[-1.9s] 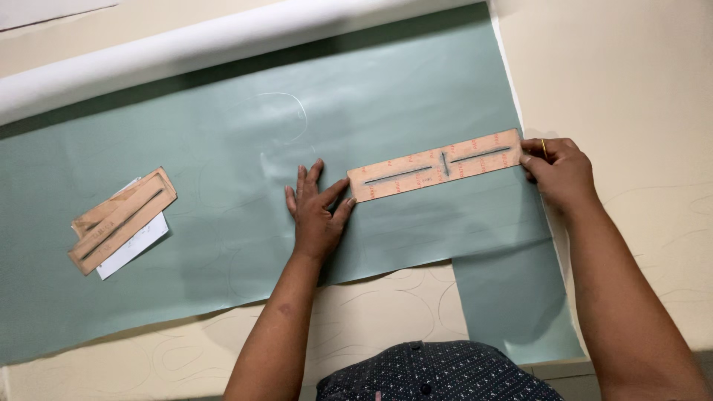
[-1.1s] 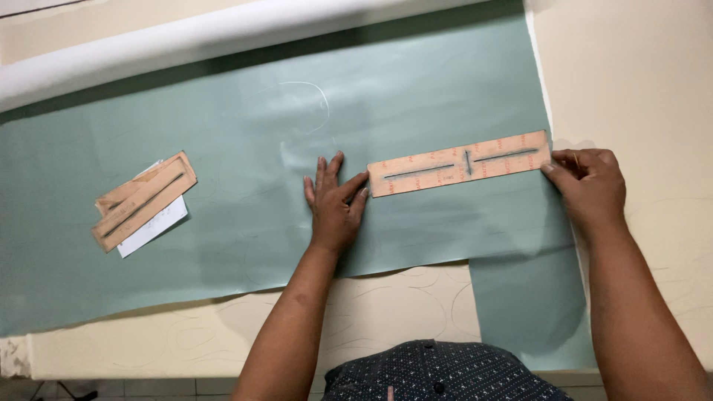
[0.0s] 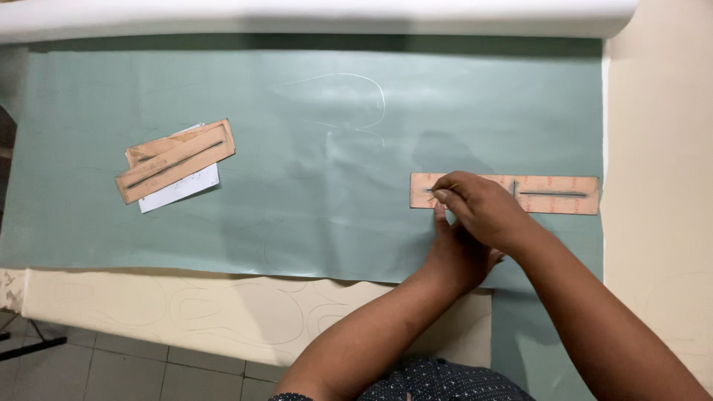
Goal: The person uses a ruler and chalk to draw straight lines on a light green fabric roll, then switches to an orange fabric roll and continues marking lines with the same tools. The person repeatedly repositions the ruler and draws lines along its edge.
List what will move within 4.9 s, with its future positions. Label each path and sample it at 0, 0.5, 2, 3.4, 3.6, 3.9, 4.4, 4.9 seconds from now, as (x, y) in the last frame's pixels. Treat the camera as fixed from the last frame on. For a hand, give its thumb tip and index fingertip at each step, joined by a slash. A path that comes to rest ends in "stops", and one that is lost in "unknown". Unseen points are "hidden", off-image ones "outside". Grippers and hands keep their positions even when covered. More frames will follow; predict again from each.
long slotted cardboard ruler template: (505, 193) (507, 196) (507, 194) (508, 192) (509, 192) (509, 191) (506, 189) (498, 163)
thin gold marking pen: (439, 192) (416, 186) (623, 184) (470, 191) (450, 189) (470, 191) (611, 192) (636, 214)
left hand: (504, 251)/(497, 206) (508, 246)/(495, 204) (508, 254)/(510, 208) (502, 249)/(500, 206) (507, 249)/(503, 207) (504, 253)/(500, 208) (469, 221)/(456, 189) (413, 167)/(409, 160)
right hand: (442, 192)/(440, 189) (414, 186)/(416, 185) (628, 184)/(628, 184) (476, 190)/(473, 184) (458, 191)/(453, 186) (475, 193)/(474, 191) (593, 191)/(604, 191) (612, 202)/(615, 199)

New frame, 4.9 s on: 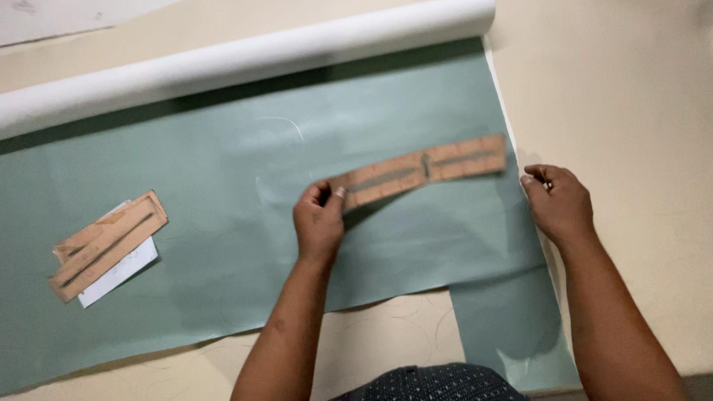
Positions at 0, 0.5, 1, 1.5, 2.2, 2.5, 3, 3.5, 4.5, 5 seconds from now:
long slotted cardboard ruler template: (416, 169) (397, 160) (392, 152) (394, 150) (417, 149) (419, 153) stops
thin gold marking pen: (546, 185) (506, 263) (503, 249) (509, 223) (518, 186) (522, 170) (527, 169) stops
left hand: (338, 192)/(336, 186) (322, 183)/(313, 172) (318, 182)/(311, 172) (317, 181)/(308, 168) (336, 168)/(329, 154) (338, 170)/(331, 155) (337, 184)/(333, 162) stops
right hand: (523, 180)/(527, 174) (499, 272)/(500, 256) (492, 254)/(503, 254) (473, 214)/(480, 185) (487, 185)/(490, 174) (503, 169)/(507, 152) stops

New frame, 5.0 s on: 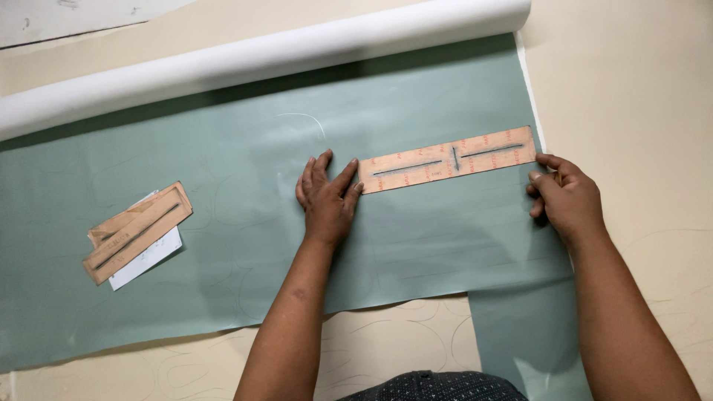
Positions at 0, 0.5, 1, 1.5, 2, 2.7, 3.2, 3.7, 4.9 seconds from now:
thin gold marking pen: (558, 178) (558, 179) (542, 166) (365, 176) (353, 157) (479, 129) (547, 120) (554, 138) (402, 164)
left hand: (360, 186)/(356, 164) (383, 185)/(390, 176) (445, 203)/(430, 167) (437, 204)/(439, 182) (436, 205)/(434, 182) (446, 206)/(456, 165) (447, 207)/(459, 168) (449, 210)/(458, 168) (451, 207)/(445, 166)
right hand: (534, 178)/(537, 161) (534, 178)/(536, 160) (523, 163)/(518, 158) (359, 178)/(367, 180) (349, 157)/(355, 155) (474, 129)/(478, 128) (548, 116)/(552, 116) (558, 137)/(554, 138) (401, 165)/(399, 162)

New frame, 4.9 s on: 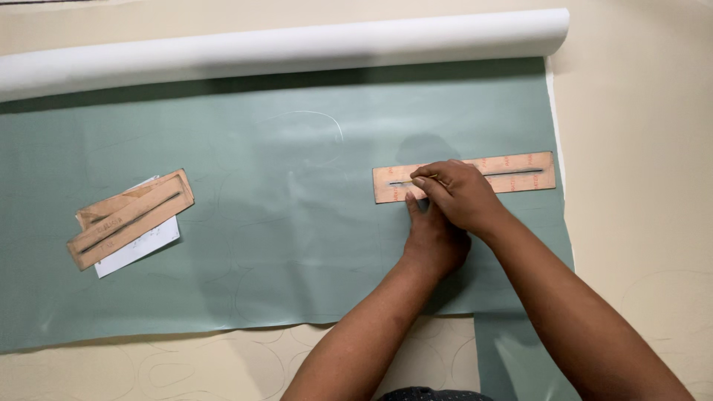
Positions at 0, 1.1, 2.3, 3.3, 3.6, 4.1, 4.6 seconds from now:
long slotted cardboard ruler template: (465, 177) (465, 178) (465, 178) (462, 135) stops
thin gold marking pen: (419, 179) (495, 304) (450, 239) (559, 154) (561, 160) stops
left hand: (462, 227)/(460, 185) (351, 188)/(356, 166) (354, 190)/(338, 171) (383, 163)/(362, 137) (364, 160)/(370, 144) (371, 161)/(370, 148) (371, 162)/(370, 148)
right hand: (419, 180)/(415, 176) (494, 313)/(487, 295) (443, 243)/(448, 225) (529, 153)/(552, 139) (535, 158)/(547, 143) (537, 160)/(548, 143) (549, 164)/(550, 149)

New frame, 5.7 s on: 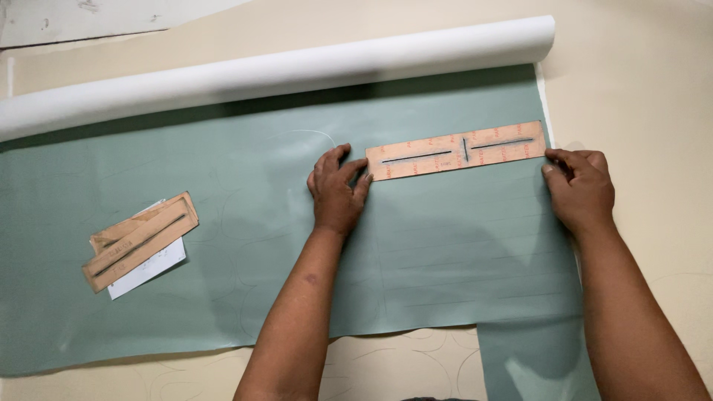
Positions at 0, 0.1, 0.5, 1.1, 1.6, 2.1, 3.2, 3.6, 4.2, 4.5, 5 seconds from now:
thin gold marking pen: (563, 166) (562, 166) (559, 164) (380, 170) (364, 152) (381, 136) (567, 137) (570, 140) (499, 138) (470, 133) (398, 157)
left hand: (367, 179)/(367, 164) (369, 180)/(375, 166) (452, 199)/(438, 168) (455, 198)/(452, 179) (452, 193)/(449, 175) (457, 201)/(450, 165) (462, 209)/(464, 165) (461, 209)/(462, 165) (461, 209)/(462, 165) (462, 208)/(460, 165) (461, 205)/(455, 178)
right hand: (547, 169)/(547, 157) (546, 169)/(546, 158) (546, 168)/(547, 157) (375, 164)/(378, 166) (360, 151)/(366, 152) (380, 138)/(383, 138) (562, 136)/(563, 140) (567, 132)/(566, 140) (496, 134)/(499, 136) (467, 131)/(471, 135) (395, 157)/(392, 153)

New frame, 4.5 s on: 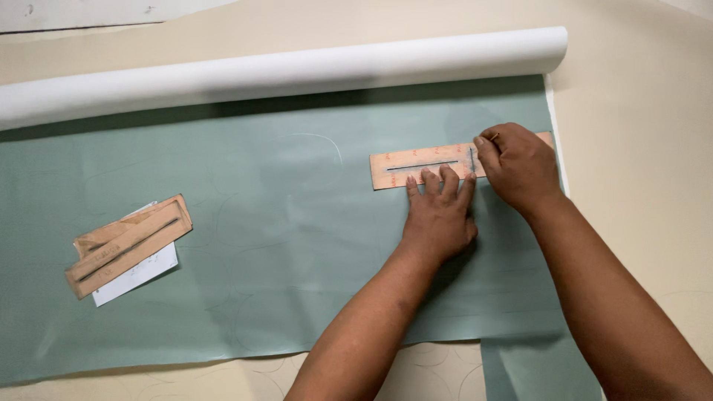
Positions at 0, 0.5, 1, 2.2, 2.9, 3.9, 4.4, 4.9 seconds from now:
thin gold marking pen: (480, 143) (406, 165) (478, 157) (528, 327) hidden hidden hidden hidden
stack of short slotted cardboard templates: (129, 245) (129, 245) (129, 245) (129, 245) (129, 245) (134, 212) (119, 209) (100, 232)
white paper note: (135, 270) (135, 270) (135, 270) (135, 270) (135, 270) (153, 250) (152, 245) (144, 242)
left hand: (468, 219)/(467, 174) (468, 216)/(461, 187) (469, 218)/(466, 174) (311, 390)/(301, 358) (102, 310)/(67, 286) (108, 257)/(75, 227) (98, 256)/(77, 245) (79, 269)/(72, 258)
right hand: (477, 142)/(481, 145) (403, 165)/(399, 161) (474, 152)/(476, 153) (513, 345)/(530, 311) (341, 355)/(363, 331) (354, 351)/(371, 346) (360, 352)/(372, 350) (367, 348)/(378, 349)

